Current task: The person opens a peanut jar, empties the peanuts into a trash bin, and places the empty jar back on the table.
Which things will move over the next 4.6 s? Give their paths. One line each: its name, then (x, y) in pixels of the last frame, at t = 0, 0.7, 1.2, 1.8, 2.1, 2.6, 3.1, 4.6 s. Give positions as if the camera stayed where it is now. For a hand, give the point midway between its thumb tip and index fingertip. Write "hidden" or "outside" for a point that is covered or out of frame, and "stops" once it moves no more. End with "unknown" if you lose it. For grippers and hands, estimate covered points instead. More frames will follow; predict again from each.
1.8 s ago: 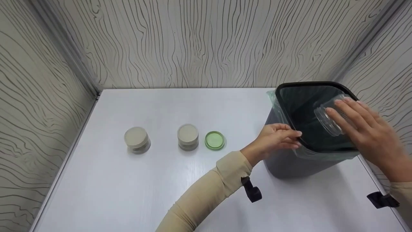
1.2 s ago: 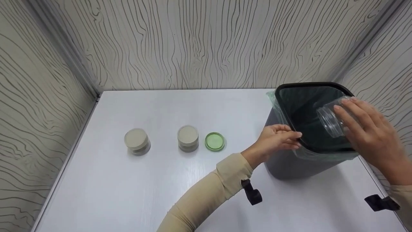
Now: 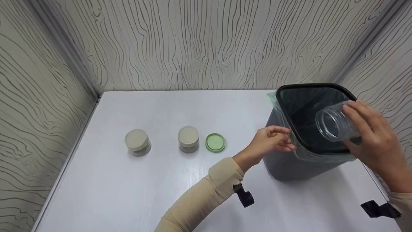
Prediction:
empty clear plastic jar: (338, 121) (338, 121) (338, 123) (338, 124) (339, 125) (335, 128) (332, 126) (295, 130)
left hand: (294, 142) (281, 152) (272, 160) (263, 162) (257, 162) (248, 161) (244, 162) (236, 160)
right hand: (351, 129) (350, 130) (347, 128) (345, 132) (345, 133) (340, 136) (336, 136) (300, 138)

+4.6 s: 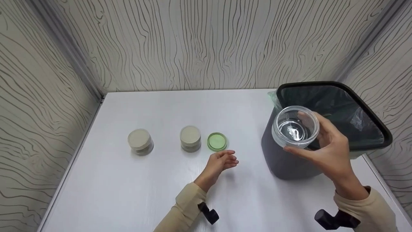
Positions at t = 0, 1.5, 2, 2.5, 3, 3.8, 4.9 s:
empty clear plastic jar: (295, 128) (254, 141) (253, 142) (251, 141) (249, 142) (246, 139) (244, 140)
left hand: (237, 159) (228, 161) (227, 161) (222, 160) (217, 159) (215, 160) (214, 162)
right hand: (300, 137) (261, 148) (259, 149) (257, 148) (256, 148) (252, 146) (250, 146)

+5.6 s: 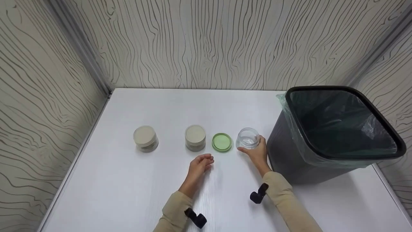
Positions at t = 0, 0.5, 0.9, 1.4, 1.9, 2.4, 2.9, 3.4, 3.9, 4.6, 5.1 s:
beige jar lid: (195, 134) (195, 134) (195, 134) (195, 134) (195, 134) (195, 134) (195, 134) (195, 134) (195, 134) (198, 138) (202, 142)
left hand: (214, 163) (214, 163) (212, 163) (208, 161) (200, 156) (195, 150) (197, 142) (200, 140) (200, 140) (203, 143) (207, 147)
right hand: (253, 147) (255, 150) (259, 157) (255, 160) (249, 163) (244, 166) (244, 165) (241, 167) stops

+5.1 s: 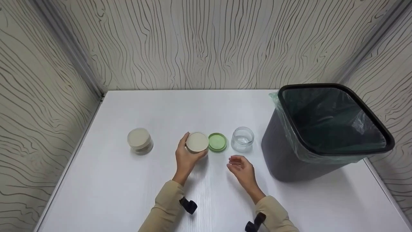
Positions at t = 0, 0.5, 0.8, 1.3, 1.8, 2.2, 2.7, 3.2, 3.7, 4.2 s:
clear jar with peanuts: (197, 150) (203, 155) (208, 158) (216, 162) (221, 165) (222, 166) (224, 171) stops
beige jar lid: (197, 142) (203, 147) (208, 150) (216, 154) (221, 156) (222, 157) (222, 163) (220, 164) (220, 164) (221, 161)
left hand: (202, 148) (208, 152) (213, 155) (222, 158) (226, 160) (226, 161) (230, 168) (229, 170) (230, 169) (231, 166)
right hand: (234, 166) (232, 166) (229, 166) (228, 167) (226, 168) (228, 168) (228, 173) (228, 175) (227, 174) (228, 171)

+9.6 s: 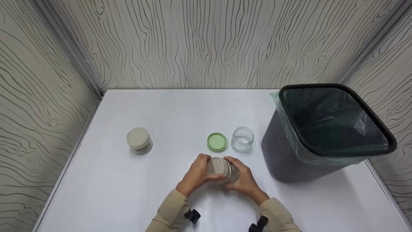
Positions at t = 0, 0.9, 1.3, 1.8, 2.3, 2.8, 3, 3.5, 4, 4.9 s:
beige jar lid: (216, 169) (213, 165) (211, 163) (208, 160) (205, 158) (202, 156) (201, 154) (199, 151) (197, 149) (196, 147)
left hand: (223, 173) (221, 168) (219, 167) (216, 164) (213, 163) (210, 160) (208, 159) (206, 155) (203, 153) (202, 151)

